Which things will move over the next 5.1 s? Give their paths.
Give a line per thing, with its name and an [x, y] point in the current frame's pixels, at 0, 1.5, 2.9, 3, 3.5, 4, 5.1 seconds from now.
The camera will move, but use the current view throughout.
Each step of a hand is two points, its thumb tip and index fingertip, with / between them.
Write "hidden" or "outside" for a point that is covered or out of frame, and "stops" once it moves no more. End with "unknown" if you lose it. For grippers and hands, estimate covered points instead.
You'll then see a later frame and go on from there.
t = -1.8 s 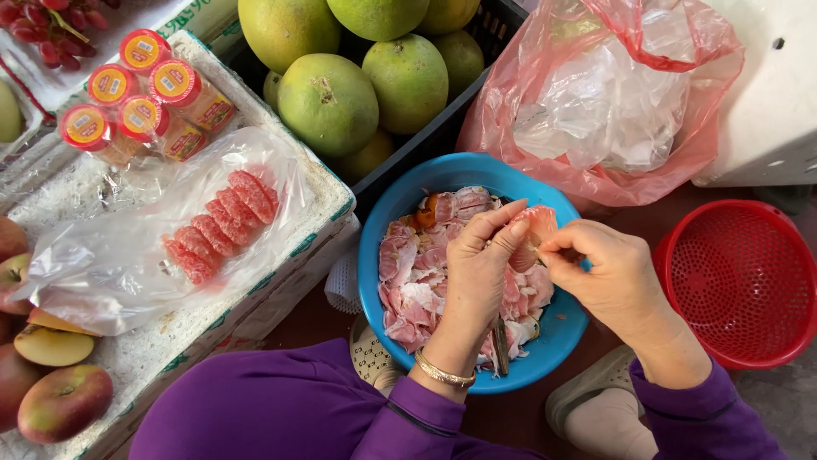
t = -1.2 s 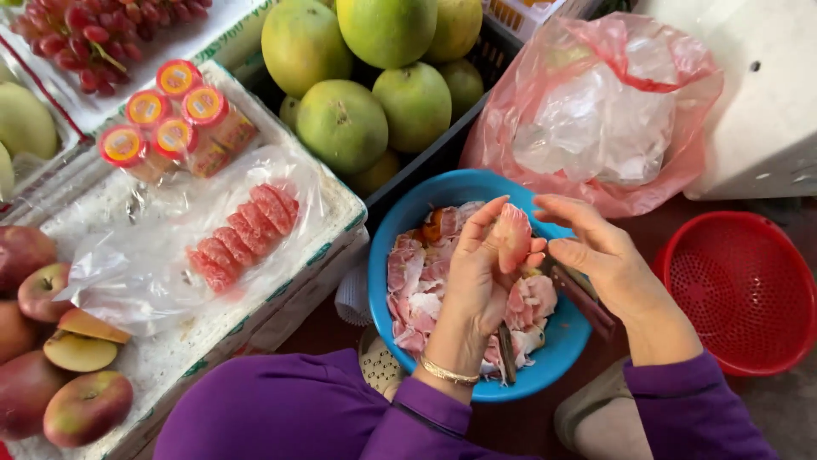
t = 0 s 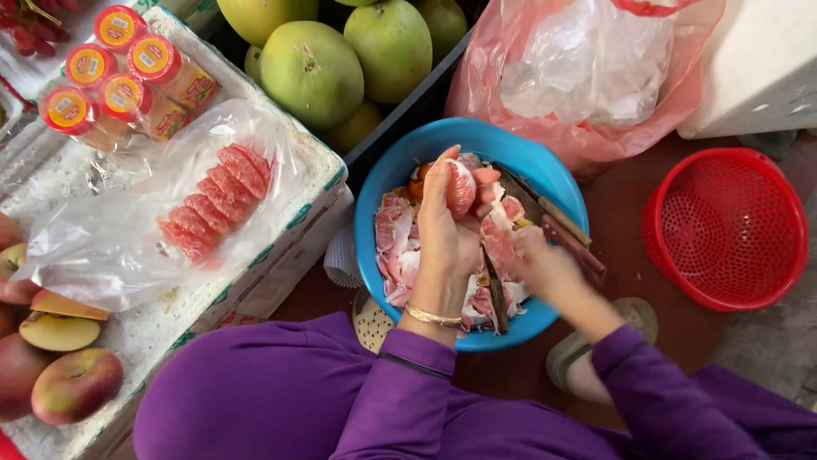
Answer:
peeled pink pomelo segment: [460, 187] [477, 191] [497, 191] [497, 189] [502, 198] [501, 201] [530, 222]
small knife with dark blade and wooden handle: [495, 289] [549, 234] [515, 226] [514, 225] [603, 187] [554, 256] [580, 228]
left hand: [439, 167]/[451, 153] [452, 159]/[475, 156] [470, 163]/[493, 167] [472, 162]/[495, 167] [484, 162]/[507, 156] [476, 168]/[506, 165] [522, 188]/[536, 190]
right hand: [509, 256]/[517, 240] [539, 266]/[536, 210] [517, 251]/[507, 196] [516, 250]/[508, 196] [609, 203]/[589, 164] [547, 285]/[552, 216] [593, 236]/[574, 193]

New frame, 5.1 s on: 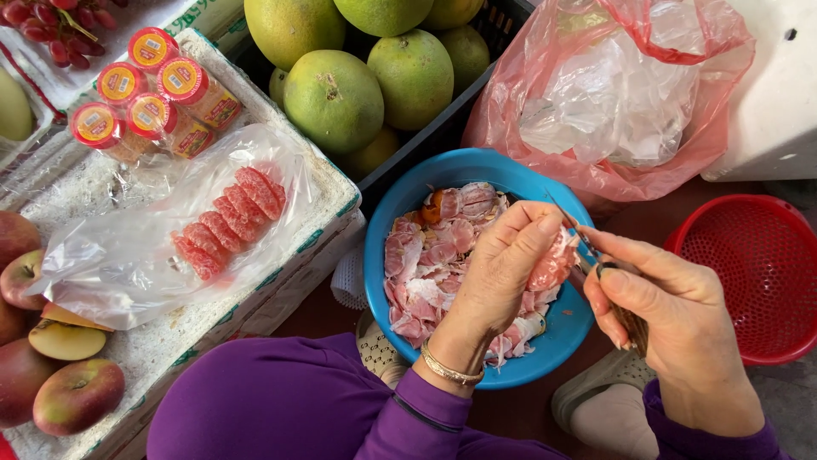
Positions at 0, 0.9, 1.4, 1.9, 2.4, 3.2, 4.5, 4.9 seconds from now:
peeled pink pomelo segment: [553, 258] [536, 248] [527, 246] [527, 247] [539, 260] [542, 260] [553, 281] [553, 272]
small knife with dark blade and wooden handle: [604, 268] [587, 284] [571, 296] [568, 297] [569, 281] [570, 292] [699, 258] [618, 320]
left hand: [546, 223]/[560, 226] [514, 218]/[536, 214] [506, 218]/[527, 207] [502, 222]/[523, 210] [515, 235]/[531, 220] [514, 232]/[535, 222] [551, 252]/[570, 258] [543, 264]/[573, 238]
right hand: [615, 276]/[597, 230] [567, 315]/[583, 243] [565, 322]/[566, 252] [566, 322]/[562, 254] [561, 306]/[561, 239] [561, 318]/[560, 251] [703, 275]/[668, 228] [624, 337]/[605, 260]

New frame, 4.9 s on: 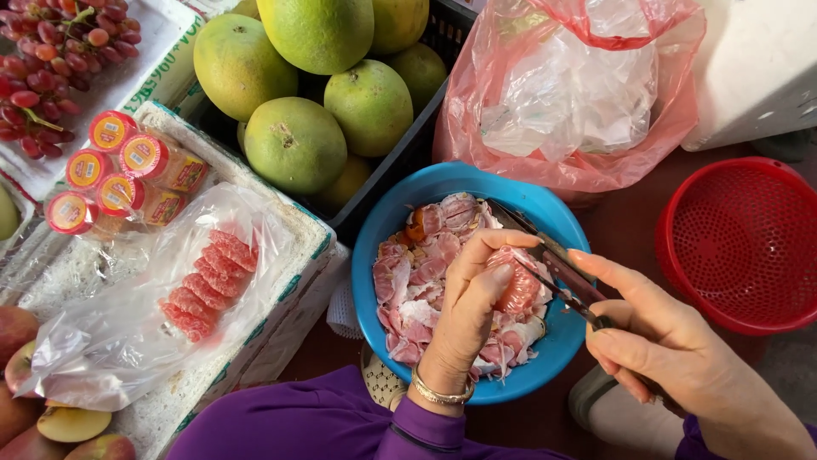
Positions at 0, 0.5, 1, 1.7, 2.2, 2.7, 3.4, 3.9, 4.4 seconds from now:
peeled pink pomelo segment: [516, 282] [514, 291] [529, 309] [529, 290] [529, 297] [508, 282] [490, 255] [433, 239] [287, 243]
small knife with dark blade and wooden handle: [595, 319] [589, 321] [585, 317] [585, 307] [569, 299] [604, 259] [527, 280] [517, 355] [475, 312]
left hand: [503, 277]/[532, 245] [502, 283]/[532, 260] [513, 300]/[548, 275] [523, 285]/[529, 270] [520, 289]/[536, 272] [499, 269]/[509, 258] [477, 242]/[477, 229] [409, 225]/[415, 216] [282, 251]/[272, 219]
right hand: [603, 337]/[574, 258] [596, 344]/[564, 274] [580, 350]/[550, 287] [602, 310]/[560, 276] [572, 331]/[548, 278] [621, 278]/[591, 245] [531, 301]/[527, 249] [500, 331]/[500, 295] [477, 251]/[481, 249]

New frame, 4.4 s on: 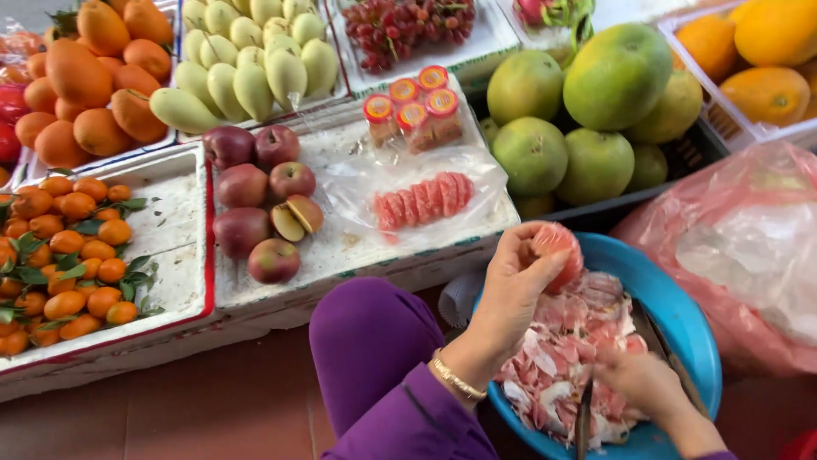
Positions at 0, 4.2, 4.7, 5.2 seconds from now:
right hand: [622, 365]/[624, 365] [603, 314]/[604, 320] [591, 338]/[589, 325] [624, 337]/[638, 344]

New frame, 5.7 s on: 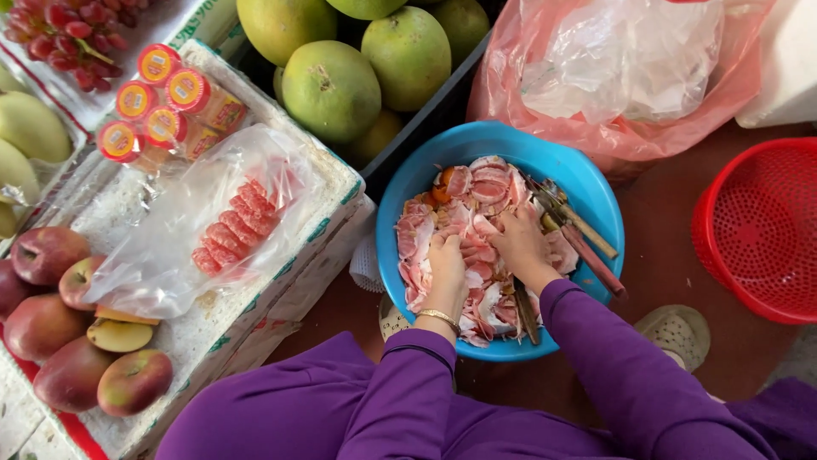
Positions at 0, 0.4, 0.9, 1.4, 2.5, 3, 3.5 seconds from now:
small knife with dark blade and wooden handle: [522, 298] [522, 298] [548, 265] [512, 287] [504, 248] [499, 231] [517, 234]
pomelo piece with white pith: hidden [475, 214] [442, 221] [424, 216] [433, 194] [442, 197] [449, 211]
left hand: [458, 239]/[457, 230] [476, 204]/[480, 220] [429, 188]/[431, 203] [417, 185]/[429, 191] [401, 165]/[428, 157] [414, 174]/[441, 168] [425, 179]/[447, 192]
right hand: [487, 240]/[502, 232] [527, 256]/[536, 241] [556, 282]/[549, 263] [513, 304]/[504, 281] [488, 290]/[481, 237] [478, 280]/[470, 226] [485, 279]/[484, 222]

